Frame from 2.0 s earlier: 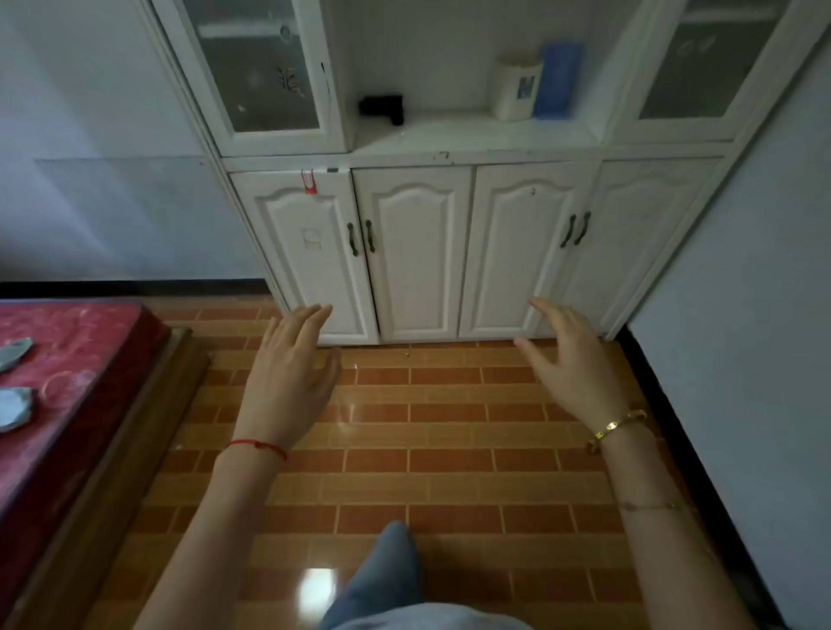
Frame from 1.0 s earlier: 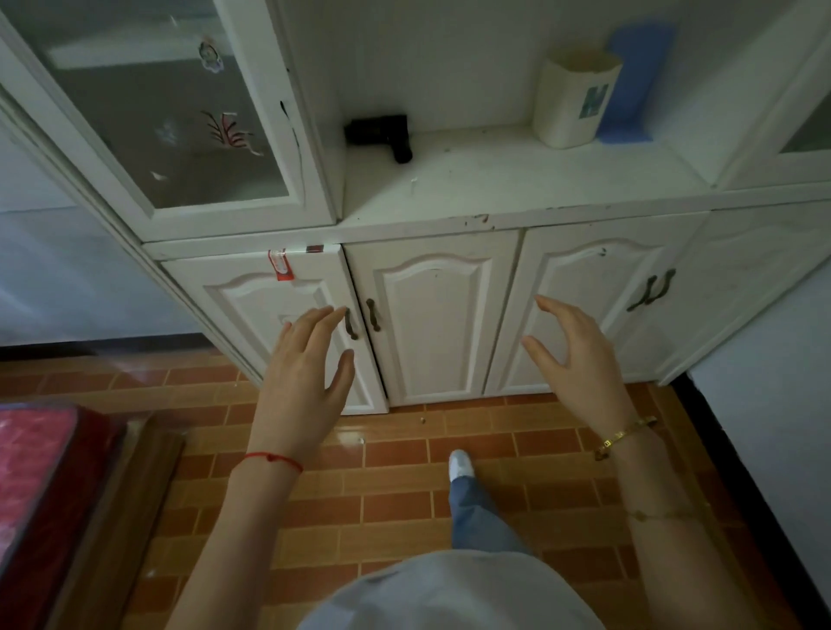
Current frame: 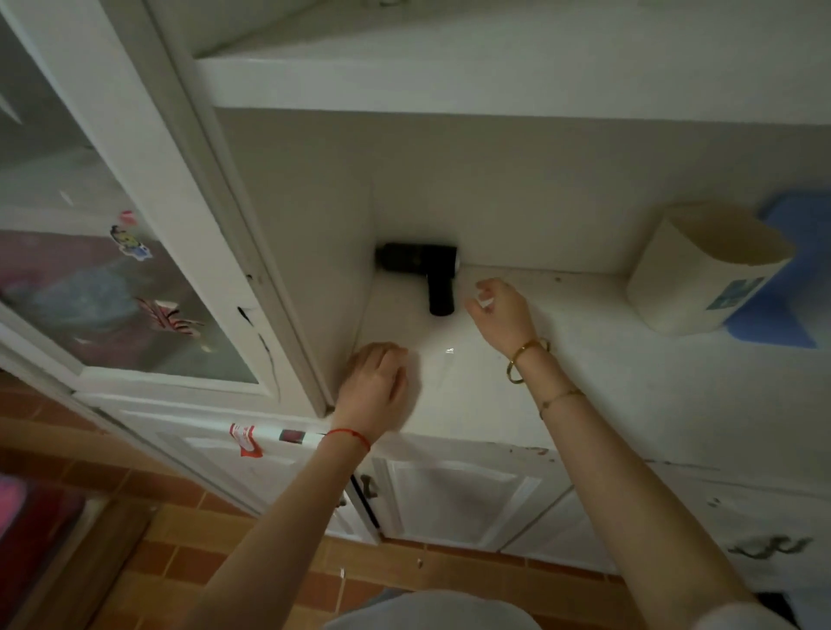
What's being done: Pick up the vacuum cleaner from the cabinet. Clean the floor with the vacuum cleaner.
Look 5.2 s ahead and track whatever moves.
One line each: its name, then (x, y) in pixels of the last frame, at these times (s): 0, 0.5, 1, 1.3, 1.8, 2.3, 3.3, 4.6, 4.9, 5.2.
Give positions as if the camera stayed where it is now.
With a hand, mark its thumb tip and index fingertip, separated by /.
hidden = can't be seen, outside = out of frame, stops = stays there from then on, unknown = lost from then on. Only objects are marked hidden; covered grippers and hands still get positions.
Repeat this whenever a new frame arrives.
black handheld vacuum cleaner: (427, 264) (425, 260) (429, 254) (454, 253) (537, 335) (765, 596) outside outside outside outside
left hand: (399, 374)/(400, 364) (401, 374)/(401, 359) (396, 376)/(400, 358) (395, 379)/(399, 360) (422, 380)/(430, 373) (597, 522)/(604, 517) outside outside outside outside
right hand: (464, 300)/(475, 290) (422, 270)/(440, 287) (425, 264)/(431, 282) (444, 276)/(445, 280) (516, 358)/(517, 361) (758, 620)/(727, 620) outside outside outside outside

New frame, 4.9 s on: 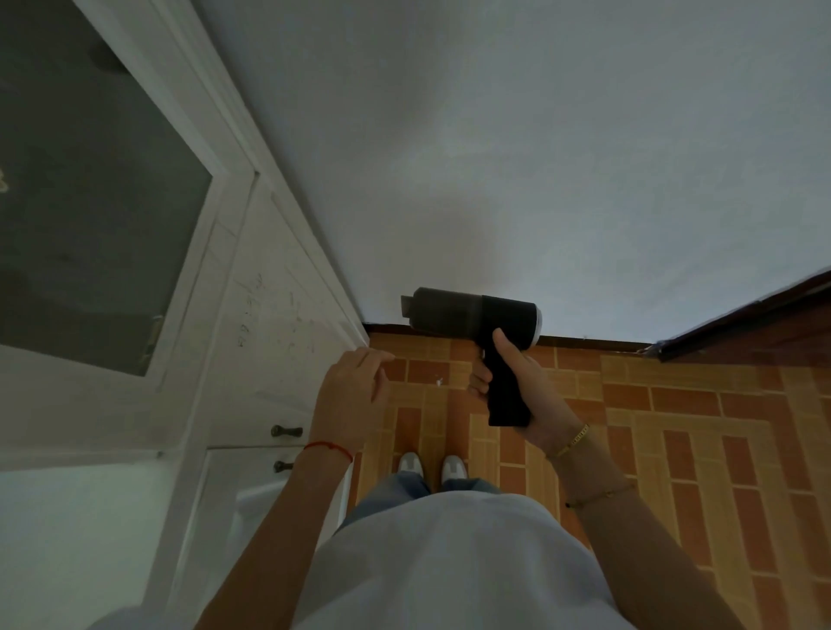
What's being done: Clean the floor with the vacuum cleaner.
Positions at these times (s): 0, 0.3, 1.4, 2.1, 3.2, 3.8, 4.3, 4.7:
black handheld vacuum cleaner: (484, 320) (484, 316) (460, 326) (445, 365) (444, 370) (446, 377) (438, 376) (414, 369)
left hand: (381, 371)/(390, 359) (380, 368)/(388, 357) (381, 359)/(390, 349) (397, 393)/(400, 384) (410, 402)/(410, 390) (409, 402)/(409, 389) (407, 401)/(406, 389) (382, 400)/(376, 388)
right hand: (489, 337)/(476, 354) (489, 335)/(478, 352) (457, 340)/(456, 343) (441, 370)/(445, 376) (440, 375)/(451, 361) (442, 383)/(449, 376) (434, 384)/(441, 373) (411, 376)/(417, 360)

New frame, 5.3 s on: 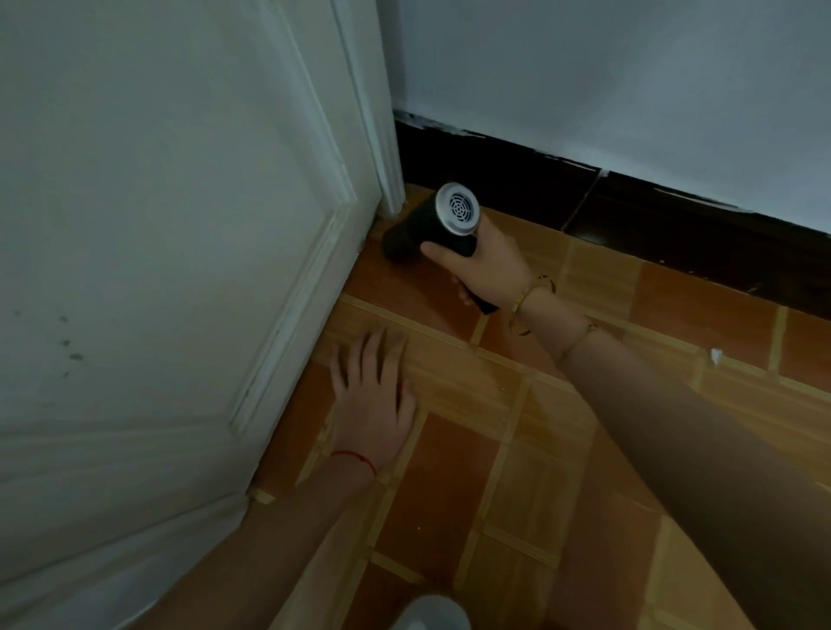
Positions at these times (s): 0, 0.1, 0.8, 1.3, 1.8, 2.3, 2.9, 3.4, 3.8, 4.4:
black handheld vacuum cleaner: (436, 225) (435, 214) (447, 206) (455, 195) (484, 200) (590, 232) (587, 303) (569, 410) (733, 379) (826, 374)
left hand: (403, 379)/(396, 341) (404, 379)/(397, 340) (405, 379)/(397, 339) (405, 379)/(398, 338) (404, 380)/(397, 338) (404, 380)/(397, 340) (403, 381)/(397, 340) (457, 385)/(462, 344) (537, 393)/(546, 352) (592, 400)/(588, 359)
right hand: (425, 243)/(451, 210) (417, 230)/(447, 193) (423, 221)/(464, 190) (434, 208)/(474, 177) (459, 211)/(504, 188) (559, 240)/(603, 227) (569, 324)/(591, 327) (559, 436)/(565, 397) (707, 395)/(730, 392) (790, 381)/outside

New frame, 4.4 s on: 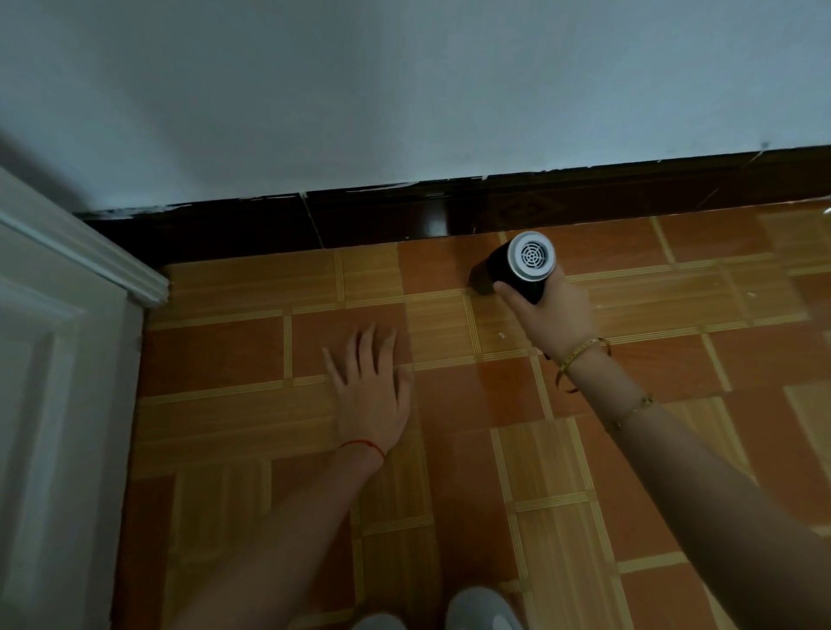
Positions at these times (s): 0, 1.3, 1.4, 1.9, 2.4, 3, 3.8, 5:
black handheld vacuum cleaner: (518, 266) (500, 230) (534, 228) (523, 233) (547, 301) (517, 286) (615, 234) (666, 248)
left hand: (401, 367)/(388, 336) (400, 370)/(386, 335) (401, 369)/(387, 335) (401, 370)/(387, 337) (403, 371)/(389, 338) (403, 367)/(388, 341) (448, 350)/(430, 321) (550, 336)/(533, 308)
right hand: (498, 283)/(530, 258) (477, 243)/(514, 230) (504, 241)/(544, 232) (504, 249)/(531, 245) (532, 324)/(556, 299) (504, 307)/(528, 291) (596, 252)/(622, 226) (663, 266)/(673, 247)

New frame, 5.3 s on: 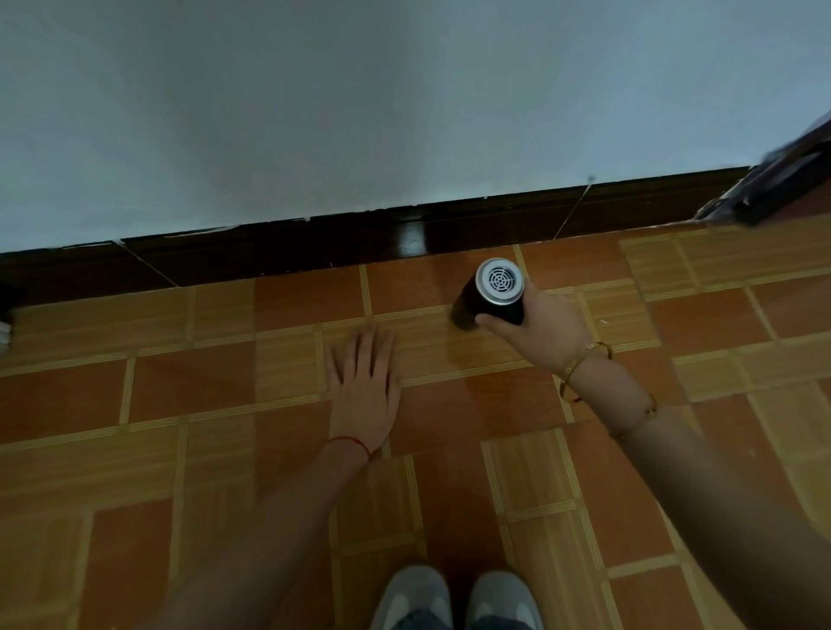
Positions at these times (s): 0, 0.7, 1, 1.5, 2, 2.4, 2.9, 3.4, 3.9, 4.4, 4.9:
black handheld vacuum cleaner: (490, 292) (526, 275) (510, 262) (540, 240) (600, 237) (617, 232) (592, 235) (614, 238) (619, 264) (609, 269) (533, 243)
left hand: (393, 372)/(387, 337) (393, 372)/(385, 338) (394, 373)/(386, 337) (422, 356)/(407, 329) (457, 346)/(444, 317) stops
right hand: (478, 313)/(501, 283) (507, 292)/(541, 272) (496, 275)/(520, 263) (523, 257)/(550, 240) (582, 254)/(603, 237) (602, 247)/(625, 228) (579, 251)/(602, 226) (600, 254)/(621, 229) (616, 282)/(624, 267) (604, 288)/(610, 267) (527, 260)/(543, 229)

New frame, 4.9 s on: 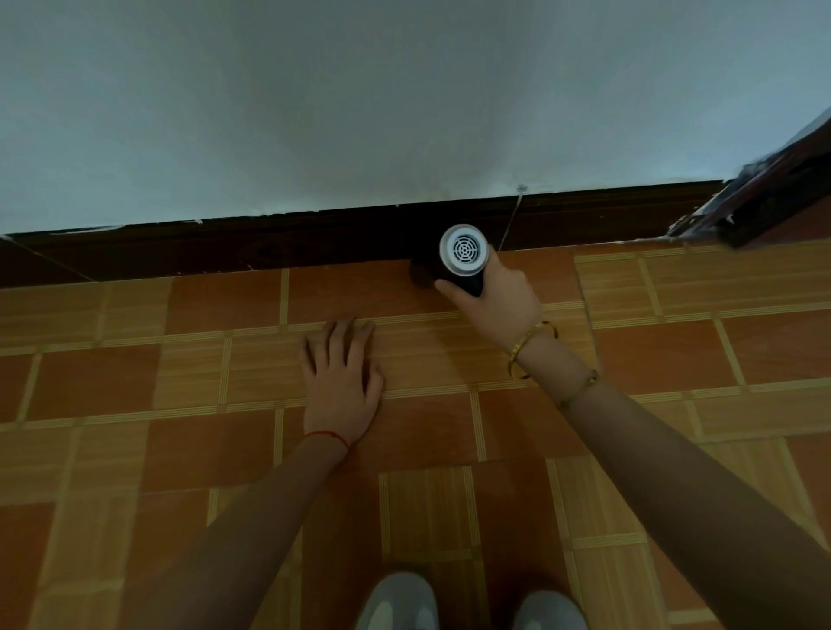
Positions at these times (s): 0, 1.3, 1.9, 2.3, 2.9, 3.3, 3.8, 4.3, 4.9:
black handheld vacuum cleaner: (452, 258) (391, 258) (434, 259) (439, 256) (493, 258) (505, 266) (570, 263) (601, 322) (651, 368)
left hand: (374, 363)/(366, 329) (373, 363)/(366, 327) (374, 362)/(365, 327) (373, 363)/(367, 329) (373, 363)/(366, 328) (373, 363)/(365, 329) (408, 359)/(400, 324) (447, 367)/(444, 329) (459, 377)/(455, 339)
right hand: (438, 278)/(469, 242) (377, 278)/(403, 234) (417, 279)/(443, 240) (426, 280)/(451, 245) (475, 278)/(503, 249) (488, 284)/(519, 254) (547, 281)/(581, 258) (589, 348)/(611, 317) (638, 390)/(658, 373)

